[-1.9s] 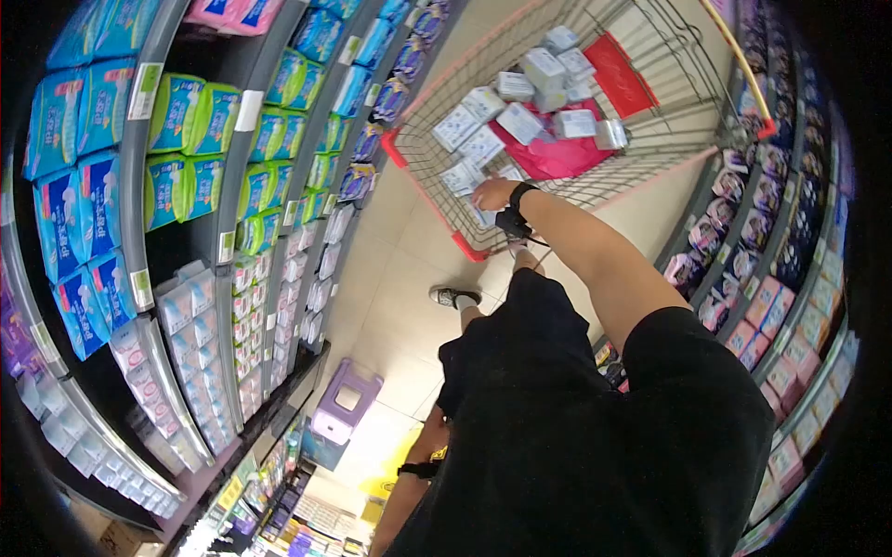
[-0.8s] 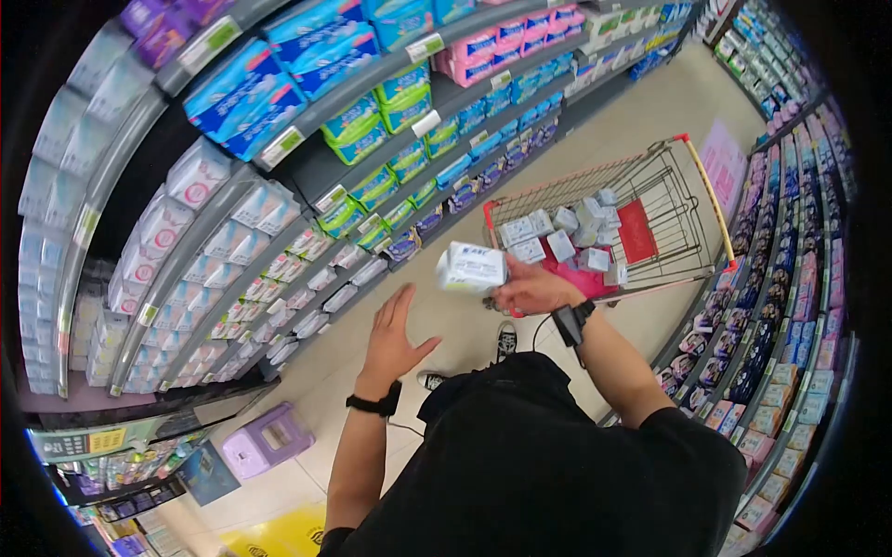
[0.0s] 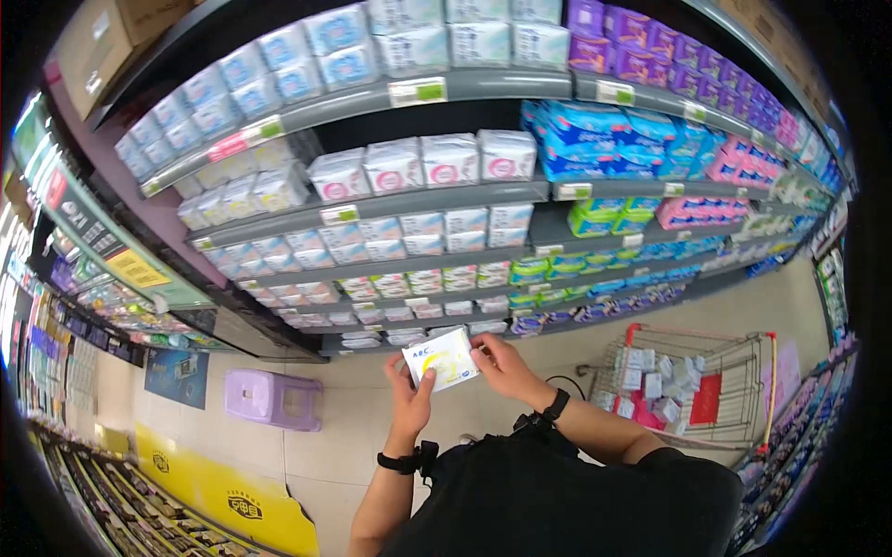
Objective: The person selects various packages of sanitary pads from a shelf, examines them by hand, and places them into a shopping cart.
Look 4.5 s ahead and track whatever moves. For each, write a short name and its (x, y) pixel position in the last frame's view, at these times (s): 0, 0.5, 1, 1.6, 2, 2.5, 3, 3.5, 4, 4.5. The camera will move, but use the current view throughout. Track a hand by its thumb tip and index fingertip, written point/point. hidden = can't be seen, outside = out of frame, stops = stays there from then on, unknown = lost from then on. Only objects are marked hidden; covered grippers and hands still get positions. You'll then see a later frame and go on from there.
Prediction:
white and yellow ABC pad pack: (442, 359) (332, 341) (216, 260) (142, 223) (144, 205) (154, 202) (154, 201) hidden hidden hidden
left hand: (431, 370)/(407, 352) (343, 353)/(331, 337) (241, 316)/(234, 310) (186, 265)/(169, 252) (170, 223)/(157, 206) (180, 223)/(169, 202) (181, 224)/(168, 203) (241, 294)/(237, 281) (420, 379)/(430, 366) (557, 436)/(562, 437)
right hand: (471, 354)/(471, 347) (382, 354)/(387, 337) (264, 299)/(266, 279) (182, 247)/(180, 226) (175, 223)/(179, 194) (180, 211)/(188, 187) (184, 212)/(190, 188) (135, 304)/(132, 298) (315, 505)/(324, 492) (573, 511)/(573, 500)

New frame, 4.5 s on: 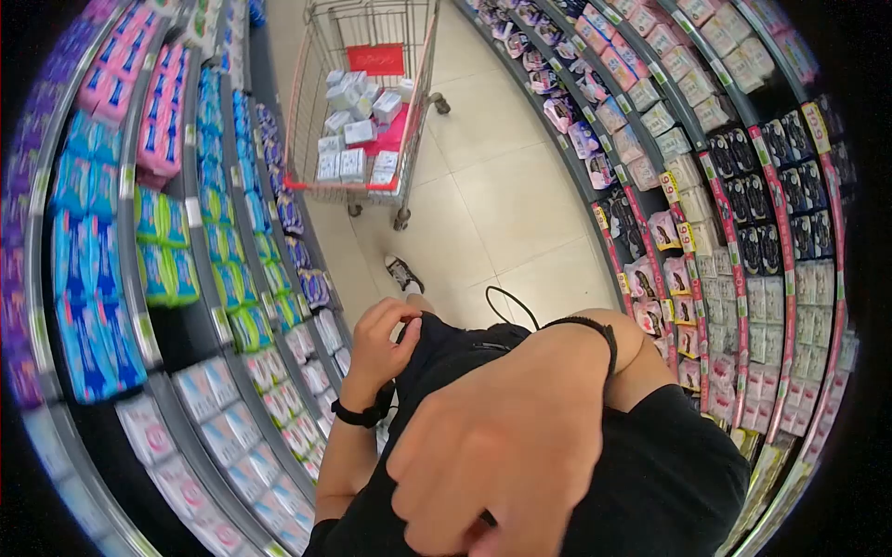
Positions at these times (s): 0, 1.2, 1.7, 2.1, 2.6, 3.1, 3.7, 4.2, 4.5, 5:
white and pink ABC pad pack: (386, 163) (386, 163) (397, 170) (396, 165) (332, 156) (461, 377) (557, 462) outside outside outside
left hand: (415, 319)/(414, 314) (313, 163)/(311, 162) (384, 155)/(381, 161) (387, 164)/(384, 172) (353, 196)/(349, 193) (497, 353)/(468, 418) (571, 451)/(558, 459) outside outside outside
right hand: (498, 551)/(480, 553) (349, 160)/(352, 164) (387, 167)/(380, 165) (390, 156)/(378, 158) (334, 123)/(291, 160) (427, 338)/(400, 385) (566, 457)/(549, 504) outside outside outside

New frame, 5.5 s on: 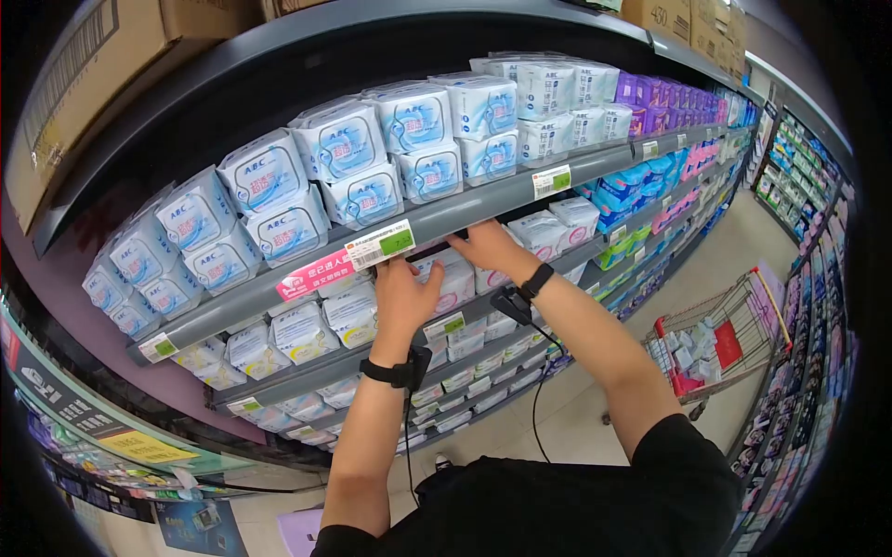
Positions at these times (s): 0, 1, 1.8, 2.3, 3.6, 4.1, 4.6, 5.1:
white and pink ABC pad pack: (435, 259) (445, 241) hidden hidden hidden hidden hidden hidden
white and pink ABC pad pack: (682, 359) (682, 359) (682, 359) (682, 359) (682, 358) (699, 343) (686, 374) (647, 450)
left hand: (438, 265)/(409, 254) (471, 288)/(441, 243) (638, 351)/(638, 332) (682, 415)/(691, 405) (688, 355)/(675, 367) (704, 338)/(689, 346) (685, 380)/(670, 373) (645, 458)/(627, 452)
right hand: (448, 236)/(448, 213) (471, 280)/(451, 249) (616, 404)/(610, 401) (657, 419)/(649, 409) (736, 348)/(733, 351) (737, 344)/(732, 346) (716, 344)/(712, 333) (714, 209)/(706, 190)

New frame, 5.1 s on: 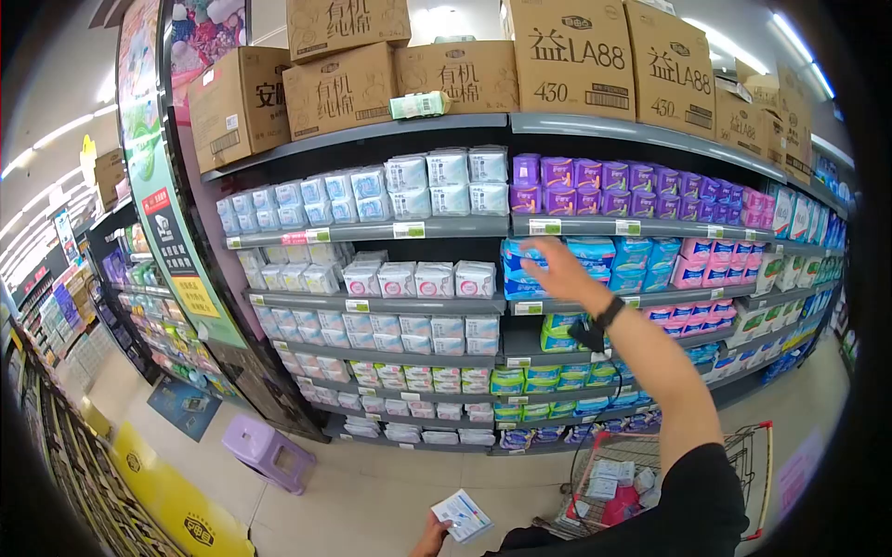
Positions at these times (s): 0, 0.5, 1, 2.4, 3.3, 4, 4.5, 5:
white and pink ABC pad pack: (460, 515) (445, 457) (460, 400) (435, 382) (365, 335) (259, 341) (314, 288) (390, 248)
left hand: (450, 518)/(445, 503) (440, 459)/(437, 446) (445, 419)/(444, 407) (424, 398)/(428, 383) (379, 376)/(361, 352) (268, 372)/(261, 367) (322, 328)/(306, 306) (382, 275)/(375, 250)
right hand: (524, 267)/(525, 249) (492, 168)/(498, 140) (484, 170)/(492, 146) (497, 166)/(510, 135) (396, 354)/(382, 343) (285, 362)/(283, 334) (326, 316)/(336, 280) (402, 256)/(409, 239)

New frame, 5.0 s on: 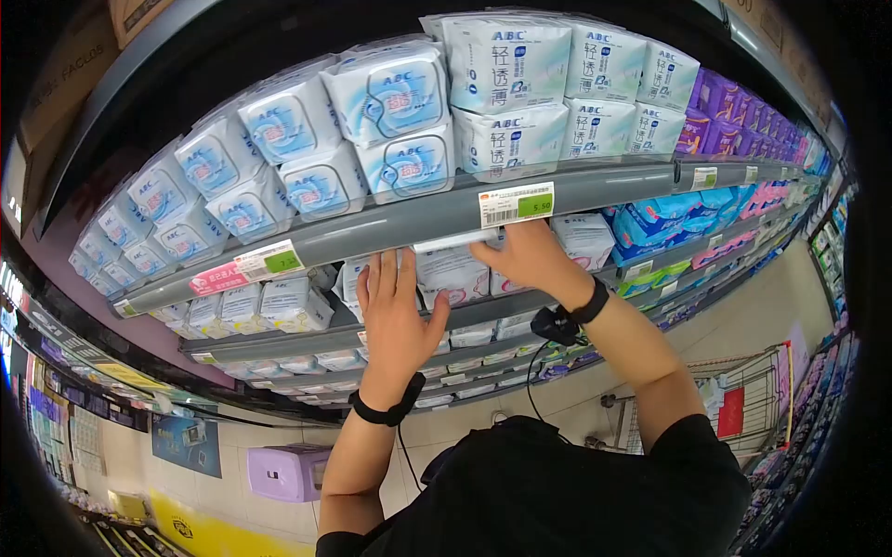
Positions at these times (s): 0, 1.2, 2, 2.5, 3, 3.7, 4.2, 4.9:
white and pink ABC pad pack: hidden hidden (650, 442) (650, 442) (650, 442) (650, 442) (651, 439) (770, 449)
left hand: (439, 295)/(408, 248) (476, 362)/(476, 341) (679, 540)/(693, 525) (715, 530)/(725, 516) (673, 434)/(672, 434) (646, 439)/(645, 434) (655, 430)/(651, 430) (757, 455)/(759, 453)
right hand: (470, 245)/(472, 203) (500, 426)/(499, 418) (650, 514)/(659, 500) (682, 517)/(689, 504) (706, 487)/(711, 485) (707, 456)/(704, 462) (717, 449)/(716, 452) (760, 480)/(763, 465)

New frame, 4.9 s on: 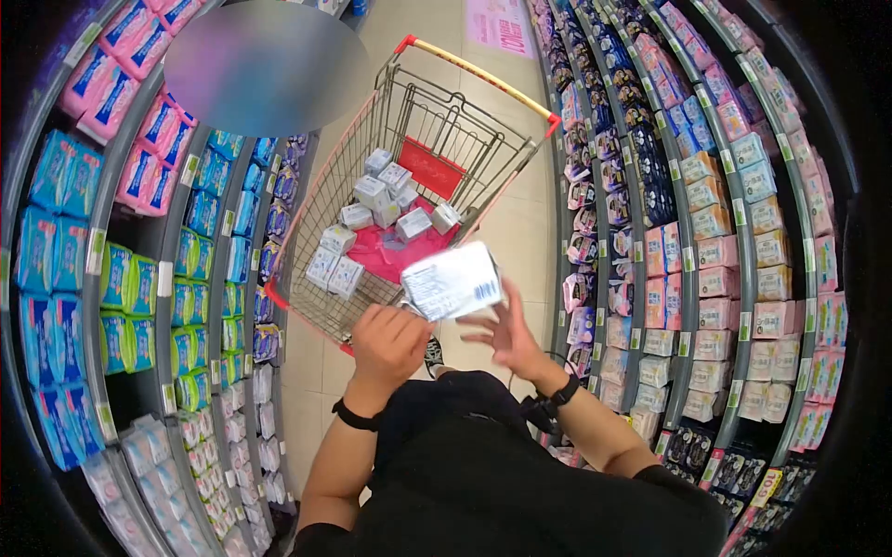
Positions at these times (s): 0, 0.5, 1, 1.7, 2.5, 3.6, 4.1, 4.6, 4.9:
white and pink ABC pad pack: (452, 281) (374, 428) outside outside hidden hidden hidden hidden hidden
left hand: (427, 323)/(421, 328) (371, 450)/(366, 444) outside outside (131, 538)/(119, 541) (151, 550)/(123, 546) (177, 556)/outside (346, 537)/(329, 545) (398, 487)/(391, 494)
right hand: (488, 349)/(487, 282) (409, 434)/(398, 363) outside/(234, 534) outside/(162, 552) unknown

